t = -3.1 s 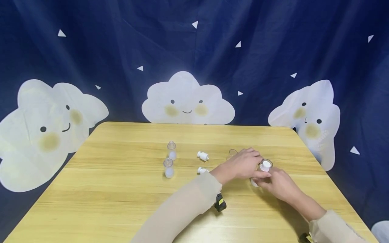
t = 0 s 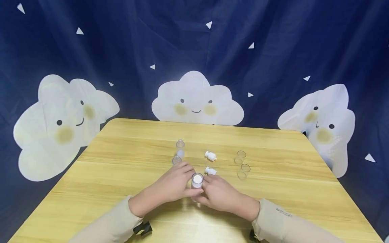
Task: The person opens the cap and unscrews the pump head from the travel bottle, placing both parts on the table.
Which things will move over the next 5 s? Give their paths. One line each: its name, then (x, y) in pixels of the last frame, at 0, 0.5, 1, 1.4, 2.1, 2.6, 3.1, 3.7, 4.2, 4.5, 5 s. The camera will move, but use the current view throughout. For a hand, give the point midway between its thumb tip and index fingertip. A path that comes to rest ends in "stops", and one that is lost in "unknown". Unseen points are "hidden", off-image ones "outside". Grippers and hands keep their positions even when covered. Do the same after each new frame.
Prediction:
translucent travel bottle: (196, 192) (181, 190) (174, 187) stops
clear plastic cap: (197, 181) (181, 178) (173, 176) (172, 176) (172, 175) (172, 175) (171, 174) (171, 173) (172, 174) (171, 168) (173, 164)
white pump head: (197, 182) (181, 178) (173, 176) stops
left hand: (198, 185) (184, 181) (176, 179) (175, 180) (177, 187) (177, 191) (176, 190) (177, 187) (177, 187) (177, 184) (177, 184)
right hand: (192, 193) (180, 192) (173, 190) (173, 190) (170, 181) (168, 180) (168, 179) (169, 179) (169, 177) (169, 173) (169, 171)

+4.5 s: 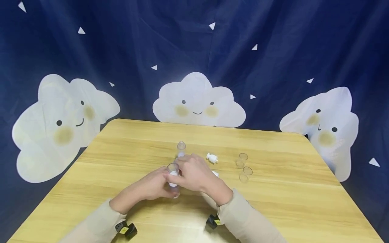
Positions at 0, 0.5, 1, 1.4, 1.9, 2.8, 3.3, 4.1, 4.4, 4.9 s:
clear plastic cap: (173, 170) (175, 167) (187, 164) (201, 166) (216, 169) (238, 179) (246, 184) (251, 191) stops
right hand: (171, 176) (171, 173) (184, 171) (198, 172) (213, 177) (236, 184) (243, 189) (251, 195) (251, 195) (250, 189)

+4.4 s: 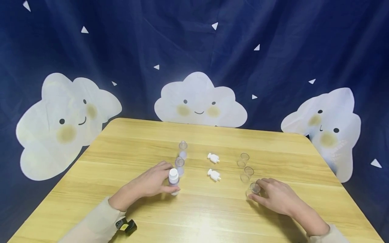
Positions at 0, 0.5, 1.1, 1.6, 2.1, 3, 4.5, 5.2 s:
right hand: (252, 195) (252, 188) (228, 181) (205, 175) (186, 172) (173, 181) stops

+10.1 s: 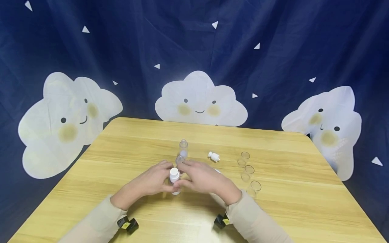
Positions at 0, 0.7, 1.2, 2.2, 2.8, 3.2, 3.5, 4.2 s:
right hand: (174, 179) (171, 177) (172, 177) (175, 178) (170, 172) stops

